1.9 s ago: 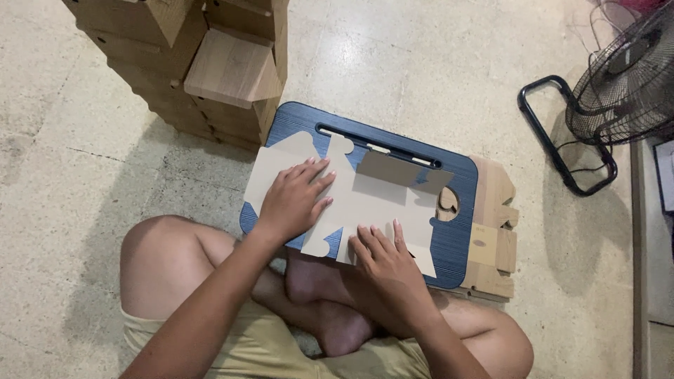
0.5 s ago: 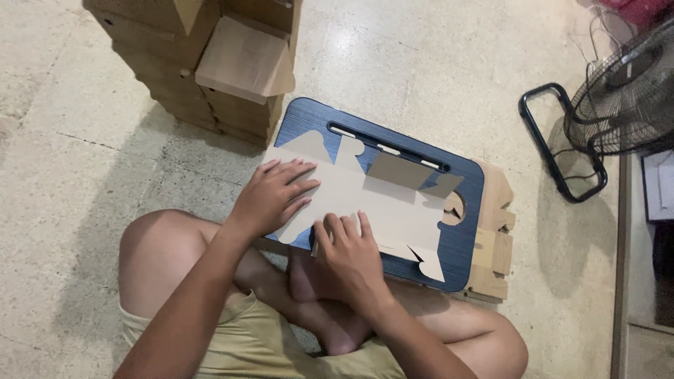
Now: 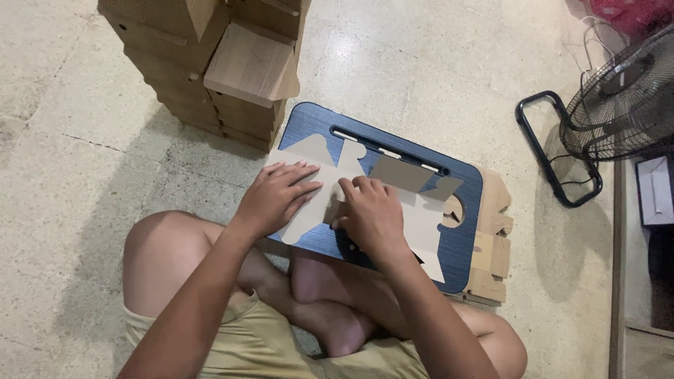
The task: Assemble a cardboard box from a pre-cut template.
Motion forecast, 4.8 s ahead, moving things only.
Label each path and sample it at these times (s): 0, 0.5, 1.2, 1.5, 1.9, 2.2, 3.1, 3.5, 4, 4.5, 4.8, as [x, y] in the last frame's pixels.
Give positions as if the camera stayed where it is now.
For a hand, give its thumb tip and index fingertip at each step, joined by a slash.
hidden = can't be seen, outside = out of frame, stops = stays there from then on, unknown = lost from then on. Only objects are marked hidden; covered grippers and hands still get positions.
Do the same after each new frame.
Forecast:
wood-grain cardboard box template: [356, 208] [353, 209] [355, 206] [357, 207] [358, 201] [357, 204] [357, 203] [359, 208] [363, 208] [371, 202] [374, 200]
left hand: [310, 195]/[323, 185] [285, 182]/[298, 180] [283, 178]/[287, 178] [277, 172]/[283, 174] [297, 196]/[292, 175] [299, 207]/[295, 176] [301, 207]/[305, 179] [299, 206]/[305, 183] [298, 192]/[297, 167] [380, 227]/[387, 219] [389, 218]/[402, 213]
right hand: [341, 224]/[342, 185] [335, 231]/[341, 185] [299, 216]/[296, 201] [300, 204]/[303, 172] [308, 184]/[311, 129] [309, 176]/[305, 159] [363, 174]/[357, 145] [328, 199]/[339, 180] [435, 300]/[443, 233] [434, 252]/[430, 248] [430, 228]/[431, 220]

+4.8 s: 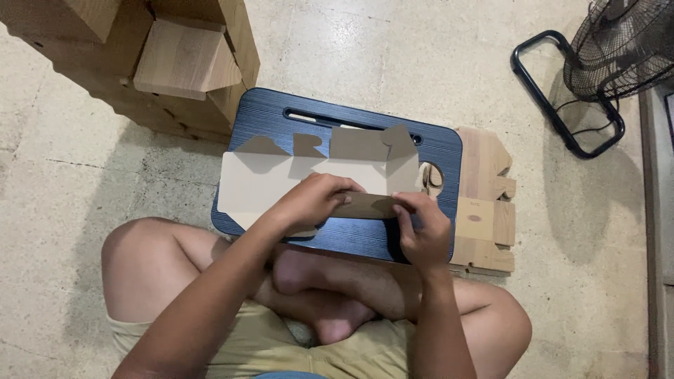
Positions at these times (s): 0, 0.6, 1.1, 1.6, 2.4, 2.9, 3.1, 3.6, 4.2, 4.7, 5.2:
wood-grain cardboard box template: [332, 181] [341, 211] [337, 212] [339, 217] [355, 207] [354, 219] [358, 219] [352, 216] [357, 216] [362, 206] [366, 204]
left hand: [349, 198]/[364, 191] [359, 216]/[374, 208] [360, 216]/[374, 209] [357, 209]/[368, 205] [283, 238]/[249, 192] [340, 227]/[333, 214] [353, 225]/[340, 216] [352, 220]/[346, 211] [359, 238]/[361, 213] [316, 240]/[317, 199] [296, 244]/[317, 170]
right hand: [395, 203]/[393, 195] [397, 208]/[404, 203] [402, 204]/[409, 202] [357, 257]/[373, 203] [375, 244]/[411, 196] [372, 271]/[390, 213] [372, 272]/[389, 216] [368, 270]/[388, 216] [362, 270]/[380, 216] [382, 291]/[448, 211] [362, 251]/[384, 204]

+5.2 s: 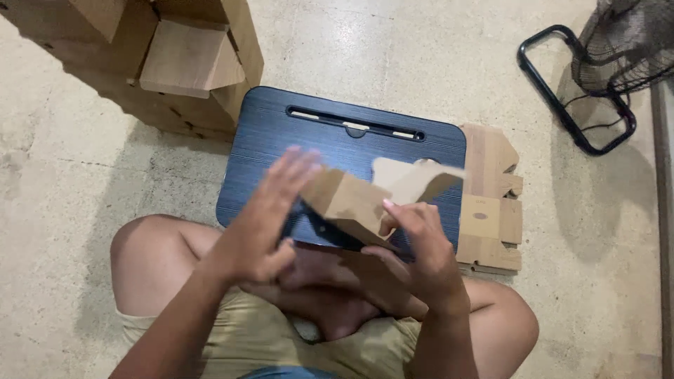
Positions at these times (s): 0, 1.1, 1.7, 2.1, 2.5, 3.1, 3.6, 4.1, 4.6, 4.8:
wood-grain cardboard box template: [369, 200] [370, 213] [368, 217] [366, 217] [366, 217] [366, 216] [366, 209] [367, 210] [373, 213] [373, 218]
left hand: [298, 240]/[319, 166] [309, 189]/[310, 195] [334, 206]/[333, 199] [334, 207]/[326, 198] [343, 217]/[334, 200] [356, 282]/[360, 196] [337, 237]/[338, 186] [341, 248]/[343, 194] [356, 255]/[364, 209] [354, 255]/[363, 212]
right hand: [365, 248]/[385, 200] [381, 215]/[383, 209] [374, 221]/[369, 215] [380, 216]/[372, 217] [376, 217]/[372, 219] [379, 214]/[375, 218] [411, 202]/[419, 199] [388, 207]/[402, 201] [371, 211]/[377, 214] [392, 201]/[399, 211]

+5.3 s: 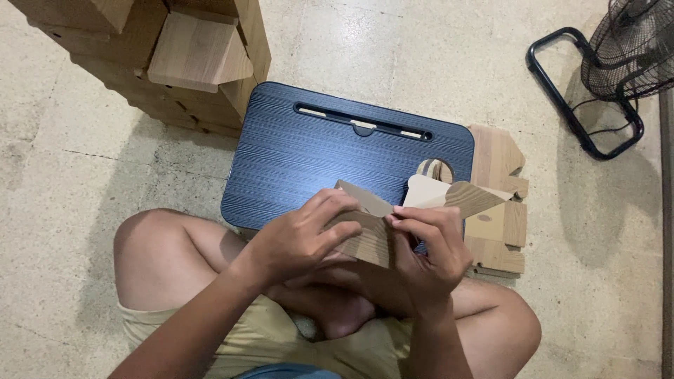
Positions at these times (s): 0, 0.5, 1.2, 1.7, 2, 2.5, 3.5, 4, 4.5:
wood-grain cardboard box template: [379, 219] [378, 218] [382, 216] [382, 216] [383, 216] [381, 214] [382, 214] [373, 211] [357, 212]
left hand: [358, 257]/[366, 224] [354, 249]/[354, 219] [355, 246]/[368, 213] [352, 246]/[356, 218] [355, 247]/[357, 219] [353, 241]/[362, 214] [355, 247]/[356, 224] [365, 252]/[352, 222] [322, 231]/[327, 222]
right hand: [387, 212]/[391, 224] [395, 208]/[401, 224] [396, 211]/[399, 230] [392, 210]/[397, 227] [392, 209]/[397, 228] [403, 210]/[407, 230] [384, 214]/[389, 233] [384, 237]/[372, 230] [434, 216]/[442, 207]

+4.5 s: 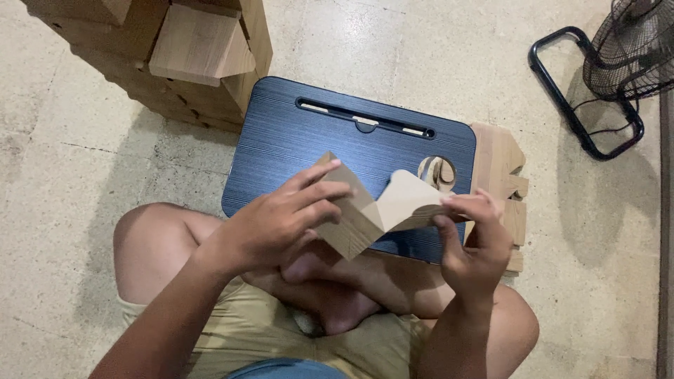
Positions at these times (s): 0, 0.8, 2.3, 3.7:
wood-grain cardboard box template: [360, 208] [371, 251] [381, 270] [357, 219]
left hand: [326, 226]/[330, 218] [351, 304]/[358, 202] [378, 322]/[383, 255] [365, 269]/[302, 171]
right hand: [438, 214]/[446, 204] [430, 264]/[429, 254] [397, 271]/[421, 256] [367, 255]/[420, 183]

